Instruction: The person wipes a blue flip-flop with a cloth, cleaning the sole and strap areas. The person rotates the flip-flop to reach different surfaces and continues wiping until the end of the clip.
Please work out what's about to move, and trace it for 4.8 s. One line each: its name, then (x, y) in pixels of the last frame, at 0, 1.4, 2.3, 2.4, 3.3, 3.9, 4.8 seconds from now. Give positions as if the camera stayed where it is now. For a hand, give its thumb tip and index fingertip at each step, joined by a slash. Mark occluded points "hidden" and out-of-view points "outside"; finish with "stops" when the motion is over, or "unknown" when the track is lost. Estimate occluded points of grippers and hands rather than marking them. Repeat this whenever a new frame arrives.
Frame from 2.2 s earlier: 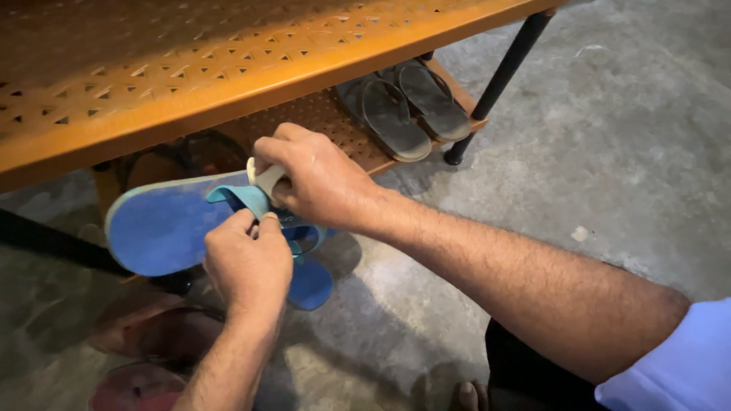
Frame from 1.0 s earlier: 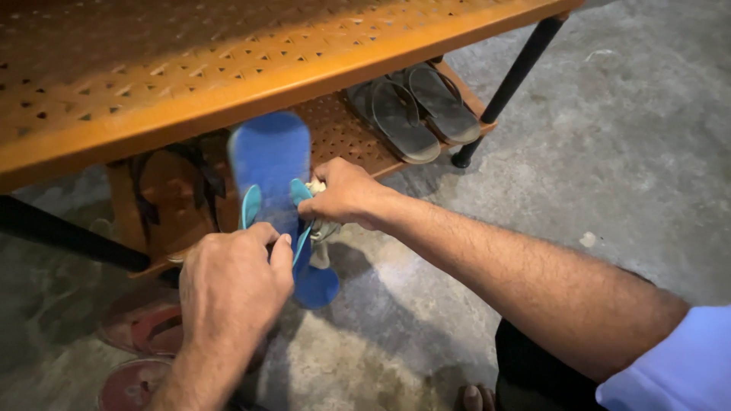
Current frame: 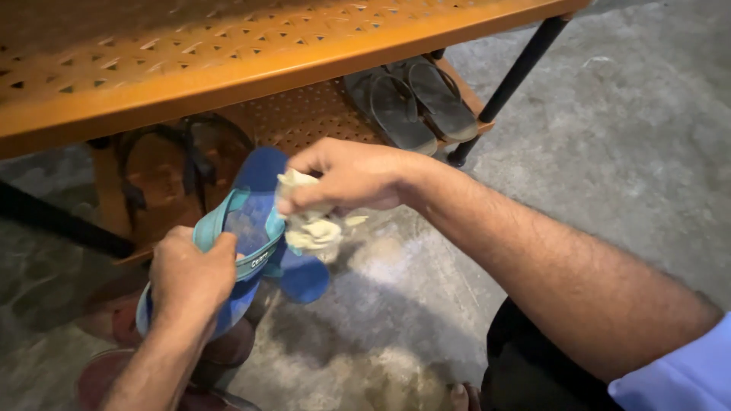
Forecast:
blue flip-flop with teal straps: (234, 234) (262, 246) (271, 239) (267, 237) (263, 225) (264, 235) (254, 235)
pale yellow cloth: (311, 219) (278, 204) (293, 212) (300, 211) (314, 189) (282, 167) (273, 205)
left hand: (230, 232)/(219, 244) (252, 217)/(251, 239) (250, 220)/(264, 240) (245, 219)/(260, 239) (229, 214)/(243, 235) stops
right hand: (286, 210)/(288, 206) (299, 204)/(294, 189) (304, 192)/(303, 184) (310, 190)/(303, 183) (325, 172)/(318, 160) (293, 177)/(278, 147) (273, 217)/(277, 199)

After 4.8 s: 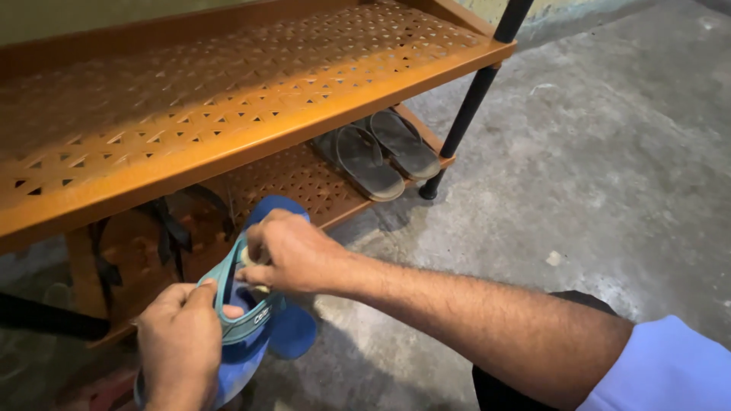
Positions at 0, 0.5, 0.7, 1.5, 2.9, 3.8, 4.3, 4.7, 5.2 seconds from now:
blue flip-flop with teal straps: (234, 297) (244, 298) (235, 302) (249, 303) (208, 277) (237, 297) (227, 299) (250, 312) (264, 321)
pale yellow cloth: (251, 265) (255, 304) (257, 345) (266, 287) (284, 311) (236, 252) (248, 283) (236, 242) (237, 226)
left hand: (210, 280)/(225, 296) (214, 279)/(229, 293) (216, 283)/(231, 296) (227, 280)/(240, 294) (198, 253)/(146, 299) (240, 287)/(168, 303) (229, 283)/(146, 304) (250, 293)/(176, 300) (262, 303)/(194, 305)
right hand: (251, 278)/(255, 259) (268, 298)/(236, 293) (270, 309)/(258, 309) (272, 282)/(274, 244) (269, 286)/(276, 273) (240, 232)/(242, 218) (282, 284)/(241, 280) (255, 244)/(248, 227) (253, 227)/(255, 208)

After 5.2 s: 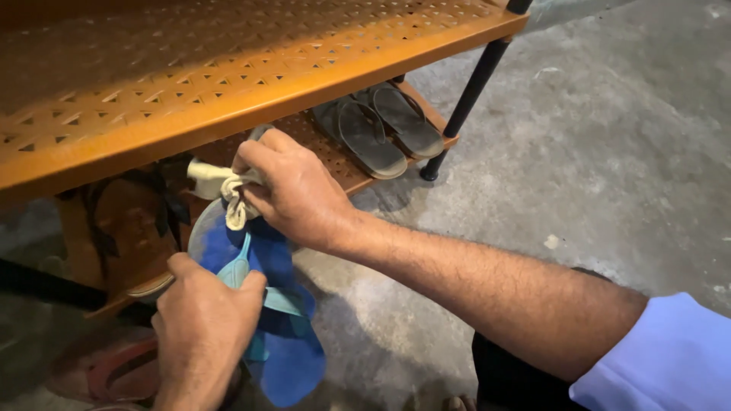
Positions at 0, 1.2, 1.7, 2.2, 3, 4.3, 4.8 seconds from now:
blue flip-flop with teal straps: (258, 291) (261, 281) (235, 257) (229, 245) (225, 255) (240, 264) (225, 237)
pale yellow cloth: (231, 192) (252, 212) (256, 235) (241, 211) (237, 232) (270, 226) (281, 229)
left hand: (257, 273)/(186, 274) (214, 250)/(212, 280) (164, 252)/(192, 273) (161, 250)/(190, 269) (158, 252)/(187, 275) (222, 231)/(188, 231) (192, 248)/(214, 277)
right hand: (248, 193)/(250, 173) (281, 216)/(265, 205) (260, 247)/(247, 223) (242, 255)/(223, 232) (251, 270)/(243, 252) (251, 218)/(254, 229) (269, 191)/(267, 202)

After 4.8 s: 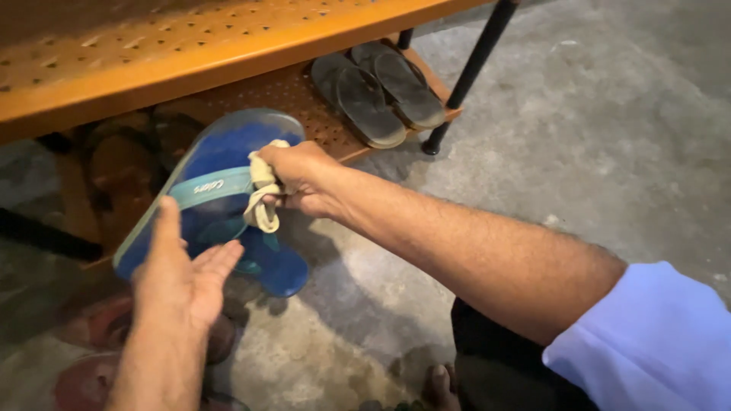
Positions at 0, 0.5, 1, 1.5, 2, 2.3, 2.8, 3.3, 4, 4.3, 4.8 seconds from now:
blue flip-flop with teal straps: (208, 192) (191, 172) (178, 197) (166, 211) (169, 197) (176, 207) (178, 201) (184, 206) (193, 211) (188, 209) (175, 206)
pale yellow cloth: (265, 188) (269, 175) (273, 144) (220, 157) (260, 124) (196, 132) (198, 149) (197, 153) (265, 144) (272, 123) (226, 124)
left hand: (172, 199)/(197, 233) (171, 160)/(184, 167) (204, 192)/(198, 193) (195, 193)/(212, 202) (191, 176)/(208, 181) (206, 184)/(220, 189) (213, 182)/(227, 183) (224, 186)/(230, 185) (195, 204)/(223, 209) (205, 198)/(227, 209) (204, 186)/(227, 196)
right hand: (254, 149)/(252, 161) (255, 143)/(253, 153) (266, 156)/(283, 140) (235, 173)/(215, 158) (274, 135)/(269, 113) (206, 201)/(182, 176) (223, 170)/(200, 156) (221, 171)/(198, 151) (269, 173)/(276, 154) (272, 131)/(284, 117) (251, 147)/(245, 126)

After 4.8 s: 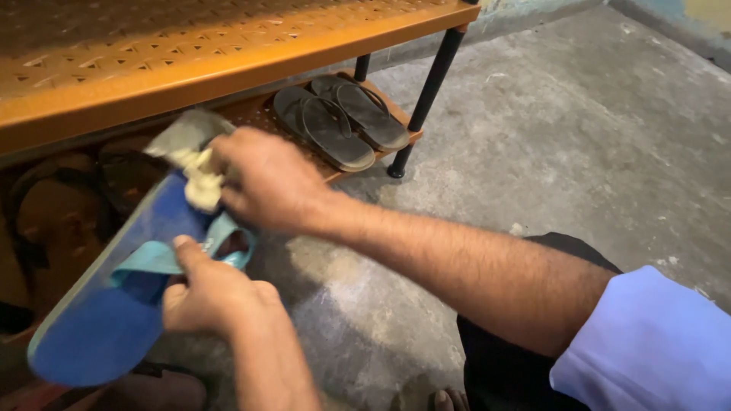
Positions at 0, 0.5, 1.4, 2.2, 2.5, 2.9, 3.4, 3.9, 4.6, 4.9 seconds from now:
blue flip-flop with teal straps: (139, 260) (146, 264) (155, 258) (149, 278) (118, 274) (95, 277) (86, 277) (99, 307) (127, 281) (124, 279)
pale yellow cloth: (196, 166) (235, 189) (238, 175) (211, 214) (240, 188) (215, 198) (215, 213) (134, 252) (210, 237) (195, 248)
left hand: (173, 234)/(198, 243) (153, 251)/(194, 260) (177, 238)/(199, 244) (205, 249)/(212, 259) (185, 249)/(188, 258) (176, 256)/(184, 266) (171, 251)/(180, 263) (168, 250)/(179, 248) (188, 262)/(197, 273) (193, 269)/(205, 275)
right hand: (224, 188)/(218, 167) (242, 211)/(235, 199) (253, 184)/(259, 172) (212, 211)/(204, 188) (174, 233)/(165, 207) (165, 234)/(145, 205) (226, 215)/(211, 190) (154, 208)/(142, 203) (212, 252)/(187, 207) (206, 235)/(176, 221)

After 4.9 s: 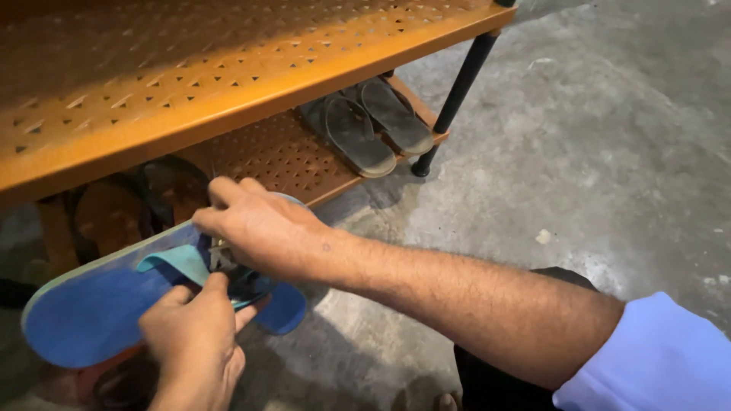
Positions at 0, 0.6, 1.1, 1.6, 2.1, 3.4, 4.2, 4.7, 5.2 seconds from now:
blue flip-flop with teal straps: (160, 280) (149, 276) (161, 267) (144, 271) (125, 259) (141, 260) (135, 262) (150, 255) (162, 253)
pale yellow cloth: (222, 253) (236, 238) (211, 230) (224, 222) (242, 189) (262, 239) (259, 205) (191, 219) (214, 215)
left hand: (220, 272)/(232, 277) (212, 263)/(227, 270) (216, 264)/(235, 271) (207, 258)/(220, 274) (171, 254)/(184, 271) (189, 254)/(193, 262) (187, 250)/(194, 259) (216, 236)/(220, 237) (224, 240)/(223, 237)
right hand: (232, 241)/(204, 228) (254, 227)/(230, 213) (229, 237)/(189, 220) (224, 214)/(208, 178) (272, 210)/(249, 184) (274, 238)/(266, 219) (264, 188)/(255, 158) (217, 214)/(177, 202) (235, 213)/(201, 201)

